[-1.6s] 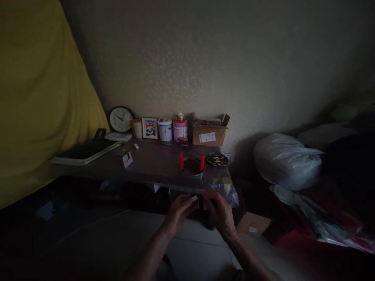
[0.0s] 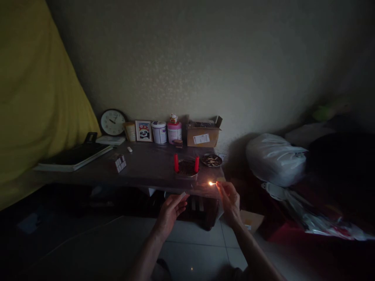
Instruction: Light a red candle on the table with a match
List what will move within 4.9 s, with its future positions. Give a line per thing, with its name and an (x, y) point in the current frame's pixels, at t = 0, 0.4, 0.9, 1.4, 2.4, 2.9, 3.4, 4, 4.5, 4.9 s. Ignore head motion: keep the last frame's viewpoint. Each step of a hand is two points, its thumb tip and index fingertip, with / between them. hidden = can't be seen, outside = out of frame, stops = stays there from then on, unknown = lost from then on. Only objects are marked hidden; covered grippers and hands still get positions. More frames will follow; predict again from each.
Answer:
wooden match: (214, 183) (210, 182) (207, 169) (204, 157) (200, 156) (201, 155) (230, 158) (236, 165) (230, 175) (228, 166)
right hand: (219, 184)/(217, 186) (214, 184)/(213, 185) (211, 171)/(209, 171) (208, 159)/(208, 160) (204, 157)/(204, 158) (206, 157)/(205, 158) (231, 160)/(227, 165) (241, 169)/(239, 172) (238, 172)/(237, 175) (232, 168)/(232, 168)

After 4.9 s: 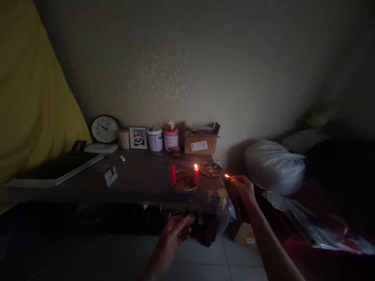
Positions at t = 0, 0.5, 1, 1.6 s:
small matchbox: (189, 219) (189, 221) (189, 221) (195, 234)
wooden match: (229, 176) (219, 168) hidden hidden
left hand: (184, 218)/(184, 221) (184, 219)/(182, 225) (183, 219)/(182, 227) (193, 229)/(191, 233)
right hand: (234, 179)/(233, 178) (222, 170)/(222, 171) (220, 171)/(221, 173) (195, 242)/(193, 230)

